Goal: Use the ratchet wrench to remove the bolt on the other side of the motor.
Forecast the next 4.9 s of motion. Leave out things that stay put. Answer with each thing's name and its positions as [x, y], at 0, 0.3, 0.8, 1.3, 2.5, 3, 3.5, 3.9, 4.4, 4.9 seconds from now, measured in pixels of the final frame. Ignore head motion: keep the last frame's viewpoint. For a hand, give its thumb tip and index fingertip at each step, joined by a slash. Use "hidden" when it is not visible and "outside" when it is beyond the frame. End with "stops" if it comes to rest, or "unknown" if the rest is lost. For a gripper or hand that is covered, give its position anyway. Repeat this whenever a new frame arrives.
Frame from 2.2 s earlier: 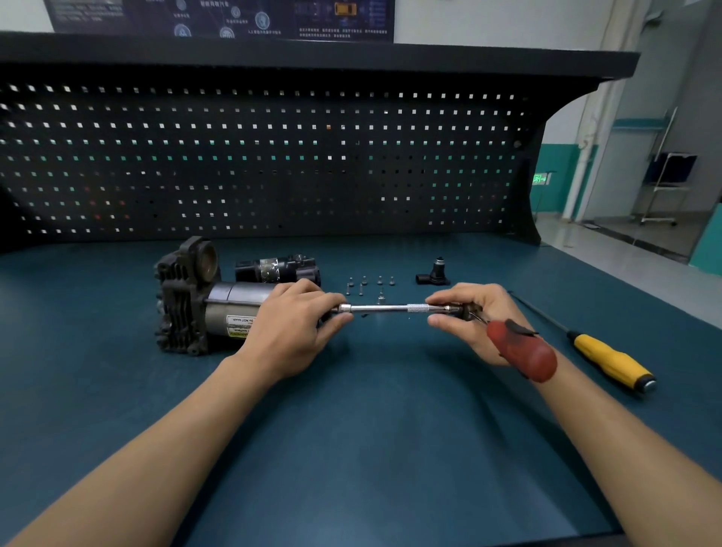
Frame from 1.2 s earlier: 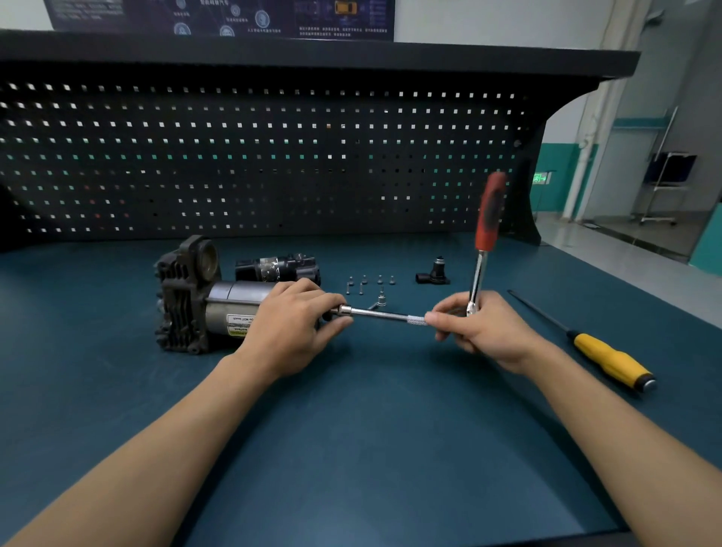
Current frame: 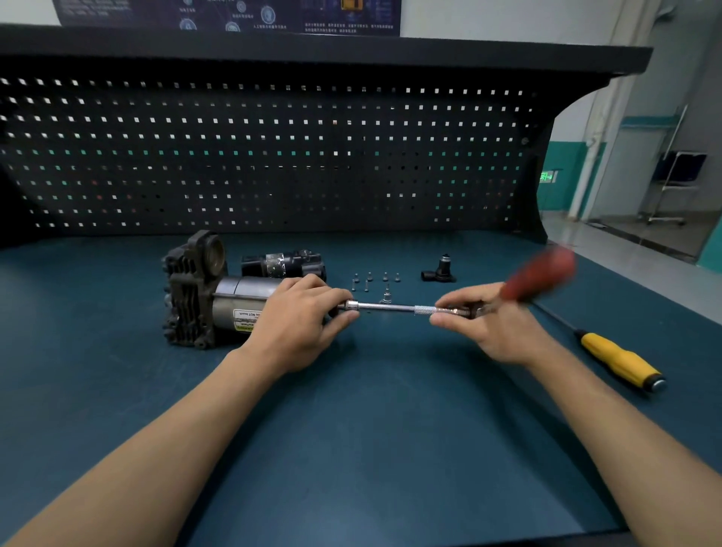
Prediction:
red-handled ratchet wrench with extension: [474, 310] [476, 307] [473, 319] [473, 307] [479, 308] [475, 320] [479, 303] [477, 327] [483, 305] [468, 316]
right hand: [430, 318]/[435, 311] [428, 306]/[435, 315] [441, 298]/[451, 319] [430, 320]/[430, 302] [430, 300]/[434, 313] [447, 300]/[439, 317] [439, 300]/[435, 297] [451, 287]/[442, 325] [435, 313]/[439, 316] [439, 289]/[437, 315]

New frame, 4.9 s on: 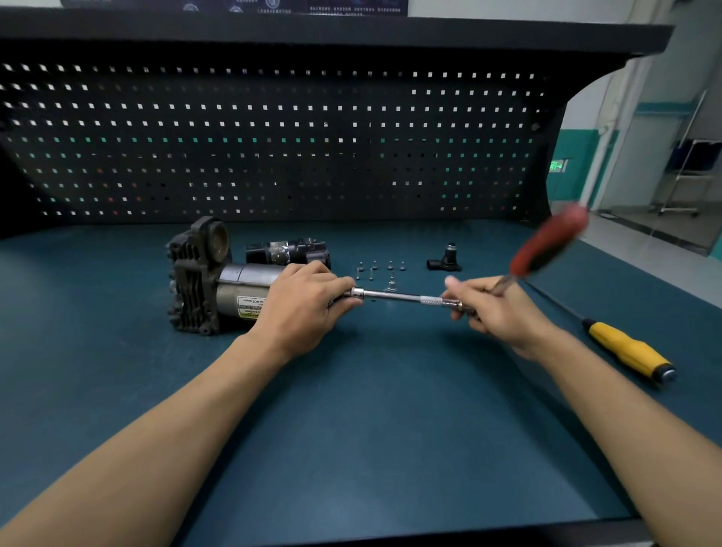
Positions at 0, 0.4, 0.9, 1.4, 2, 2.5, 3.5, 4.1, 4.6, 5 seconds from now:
red-handled ratchet wrench with extension: [474, 305] [484, 308] [485, 299] [483, 318] [483, 298] [488, 312] [485, 313] [487, 320] [486, 297] [489, 316]
right hand: [445, 277]/[443, 303] [452, 285]/[458, 310] [446, 307]/[436, 292] [460, 274]/[450, 315] [443, 299]/[439, 298] [461, 266]/[448, 313] [456, 260]/[446, 308] [451, 309]/[438, 308] [451, 306]/[441, 291] [459, 268]/[438, 323]

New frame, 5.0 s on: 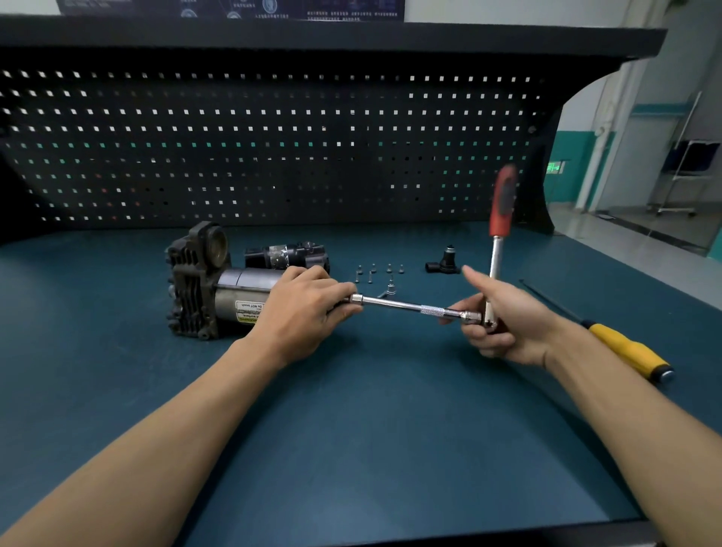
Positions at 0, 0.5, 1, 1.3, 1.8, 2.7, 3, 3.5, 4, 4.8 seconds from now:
red-handled ratchet wrench with extension: [487, 318] [485, 313] [487, 305] [486, 313] [483, 304] [484, 318] [482, 301] [484, 317] [487, 317] [486, 306]
right hand: [457, 271]/[437, 326] [440, 332]/[439, 323] [440, 311]/[443, 319] [455, 288]/[441, 321] [441, 312]/[438, 303] [444, 297]/[446, 311] [436, 308]/[443, 299] [459, 269]/[447, 312] [445, 298]/[442, 310] [458, 282]/[451, 314]

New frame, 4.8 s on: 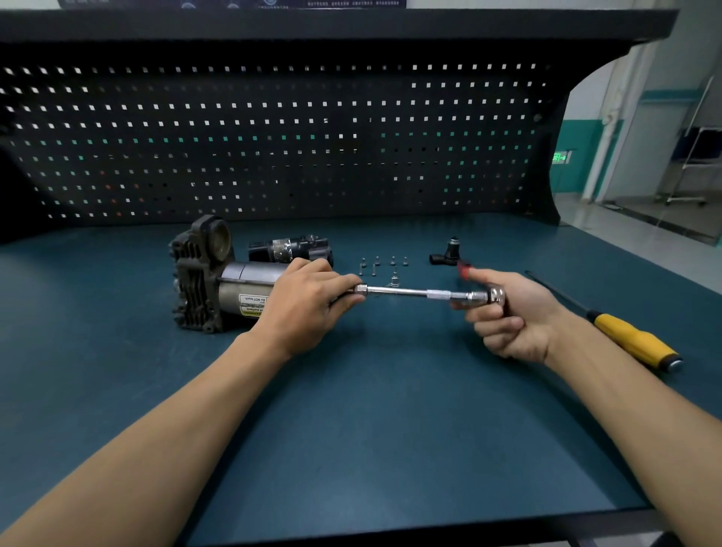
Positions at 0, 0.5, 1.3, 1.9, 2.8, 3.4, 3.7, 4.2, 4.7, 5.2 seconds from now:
red-handled ratchet wrench with extension: [491, 297] [491, 299] [492, 299] [489, 296] [493, 297] [487, 297] [492, 308] [487, 314] [482, 306] [490, 309]
right hand: [462, 273]/[455, 305] [445, 313]/[445, 303] [459, 275]/[447, 311] [447, 311]/[443, 290] [464, 267]/[455, 295] [446, 306]/[443, 294] [465, 259]/[448, 305] [449, 290]/[445, 305] [451, 272]/[448, 300] [458, 292]/[447, 305]

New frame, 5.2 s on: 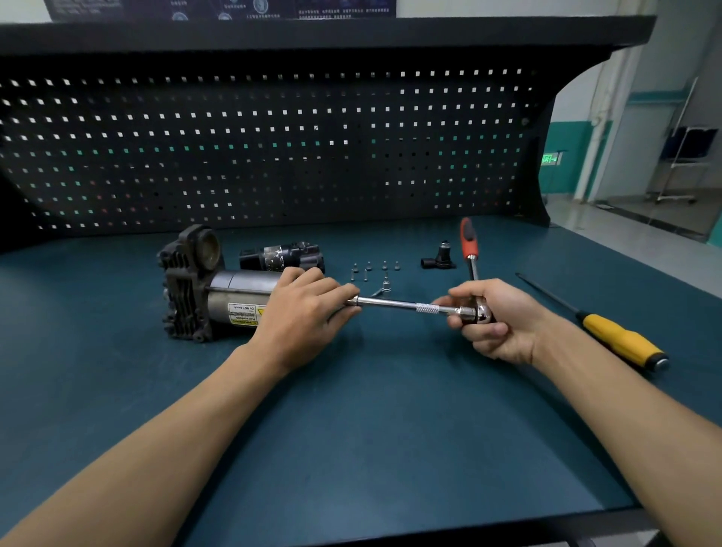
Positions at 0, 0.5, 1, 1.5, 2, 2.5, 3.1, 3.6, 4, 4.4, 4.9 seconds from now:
red-handled ratchet wrench with extension: [478, 312] [477, 299] [479, 313] [476, 295] [477, 316] [475, 295] [478, 310] [478, 308] [477, 295] [478, 314] [477, 316]
right hand: [447, 296]/[437, 309] [433, 300]/[434, 301] [444, 285]/[446, 310] [433, 298]/[434, 295] [442, 287]/[435, 308] [432, 298]/[433, 293] [449, 283]/[443, 312] [443, 284]/[439, 303] [434, 306]/[432, 291] [453, 271]/[441, 312] [441, 297]/[435, 301]

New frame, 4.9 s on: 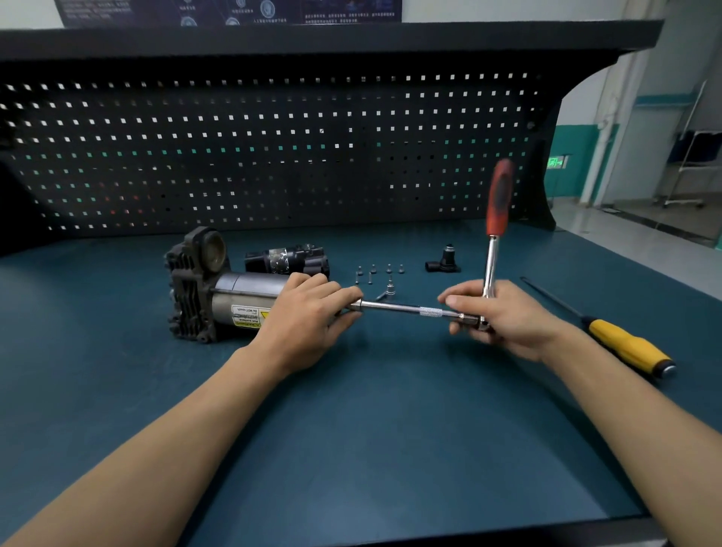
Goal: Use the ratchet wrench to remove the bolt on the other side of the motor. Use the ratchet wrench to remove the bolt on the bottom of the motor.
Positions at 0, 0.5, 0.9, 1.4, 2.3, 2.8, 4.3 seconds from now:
red-handled ratchet wrench with extension: [482, 320] [487, 296] [501, 290] [528, 284] [536, 289] [503, 300] [483, 307]
silver compressor motor with black head: [238, 299] [239, 299] [238, 299] [245, 300] [245, 300] [246, 296] [218, 334]
long dark bolt: hidden [265, 295] [264, 298] [289, 297] [377, 318] [407, 313] [407, 313]
left hand: [357, 309]/[354, 297] [356, 303]/[355, 287] [353, 317]/[355, 289] [356, 312]/[362, 301] [465, 327]/[462, 322] [313, 350]/[307, 251] [284, 361]/[280, 313]
right hand: [445, 301]/[439, 305] [447, 301]/[440, 286] [455, 292]/[452, 285] [519, 261]/[505, 261] [538, 270]/[528, 267] [500, 274]/[490, 277] [470, 277]/[462, 290]

